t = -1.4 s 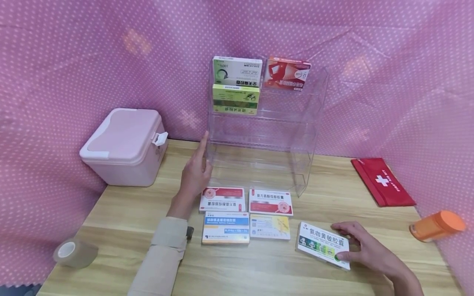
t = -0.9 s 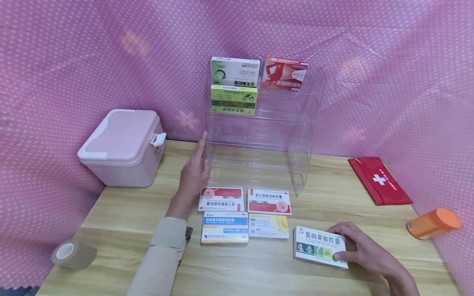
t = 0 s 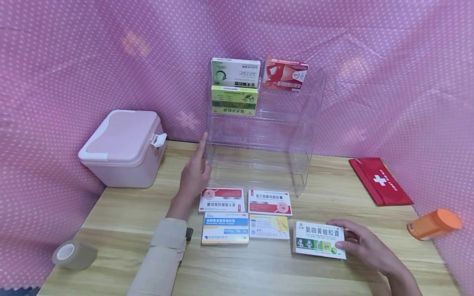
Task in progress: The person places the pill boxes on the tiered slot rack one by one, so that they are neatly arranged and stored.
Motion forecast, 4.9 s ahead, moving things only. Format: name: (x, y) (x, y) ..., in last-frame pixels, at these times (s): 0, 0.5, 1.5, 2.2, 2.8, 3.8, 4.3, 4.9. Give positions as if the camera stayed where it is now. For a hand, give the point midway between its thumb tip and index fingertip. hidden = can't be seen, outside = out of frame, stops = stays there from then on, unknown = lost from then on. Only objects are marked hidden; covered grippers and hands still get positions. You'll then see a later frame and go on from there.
white and green pill box: (320, 240) (319, 231) (315, 201) (312, 152) (310, 98) (282, 101) stops
right hand: (327, 232) (327, 224) (325, 197) (327, 151) (326, 99) (293, 95) (297, 97) (300, 170)

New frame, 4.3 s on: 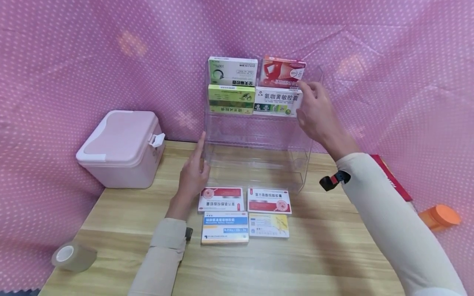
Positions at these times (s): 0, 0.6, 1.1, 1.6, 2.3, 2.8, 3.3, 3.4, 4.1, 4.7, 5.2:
white and yellow pill box: (269, 225) (269, 225) (269, 226) (283, 237) (289, 240) (290, 239) (293, 227) (295, 225) (296, 183) (292, 158) (281, 135)
right hand: (295, 95) (299, 168) (281, 218) (292, 230) (297, 235) (300, 234) (303, 223) (304, 221) (308, 181) (304, 158) (294, 136)

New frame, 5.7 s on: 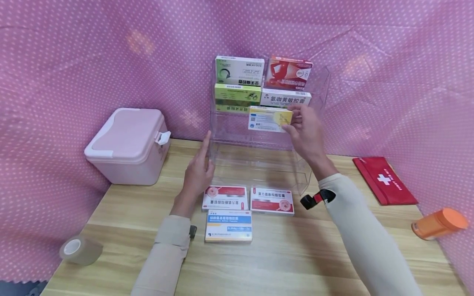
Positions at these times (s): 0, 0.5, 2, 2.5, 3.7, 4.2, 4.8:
white and yellow pill box: (270, 119) (246, 129) (233, 128) stops
red and white pill box: (273, 201) (273, 201) (272, 201) (284, 213) (290, 214) (290, 210) (291, 204)
right hand: (283, 118) (259, 126) (282, 202) (294, 209) (301, 209) (301, 205) (303, 199)

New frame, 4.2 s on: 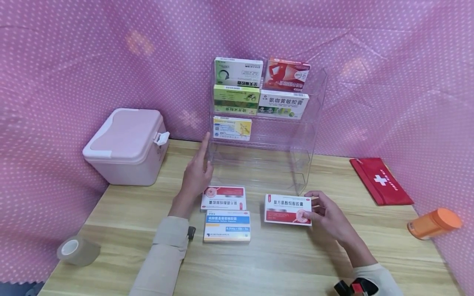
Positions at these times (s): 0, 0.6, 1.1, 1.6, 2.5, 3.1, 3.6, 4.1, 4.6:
red and white pill box: (288, 210) (289, 204) (293, 188) (295, 181) (286, 130) (278, 125) (272, 128) stops
right hand: (299, 205) (300, 198) (306, 185) (309, 180) (304, 131) (293, 120) (288, 127) (260, 169) (239, 219)

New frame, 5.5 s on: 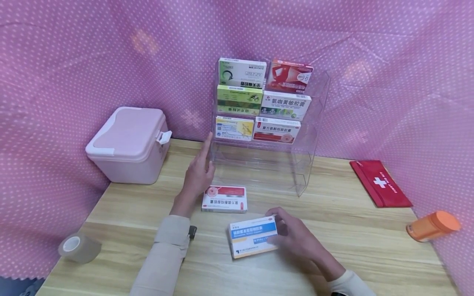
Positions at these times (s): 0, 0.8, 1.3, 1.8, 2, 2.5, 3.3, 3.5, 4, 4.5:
blue, white and orange pill box: (253, 237) (259, 228) (264, 216) (274, 190) (278, 178) (282, 143) (251, 151) (239, 150) (235, 151) (234, 151)
right hand: (263, 228) (269, 221) (274, 209) (286, 185) (290, 174) (295, 143) (263, 147) (252, 147) (248, 152) (234, 194)

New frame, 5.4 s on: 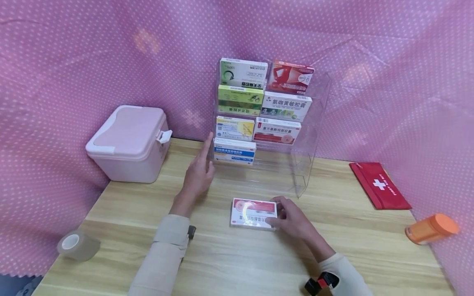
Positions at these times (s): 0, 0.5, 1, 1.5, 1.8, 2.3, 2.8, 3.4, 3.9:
red and white pill box: (254, 214) (257, 219) (261, 214) (268, 206) (275, 200) (282, 189) (292, 162) (281, 152) (280, 150)
right hand: (265, 210) (268, 212) (272, 208) (279, 201) (285, 196) (294, 186) (305, 163) (295, 149) (292, 147)

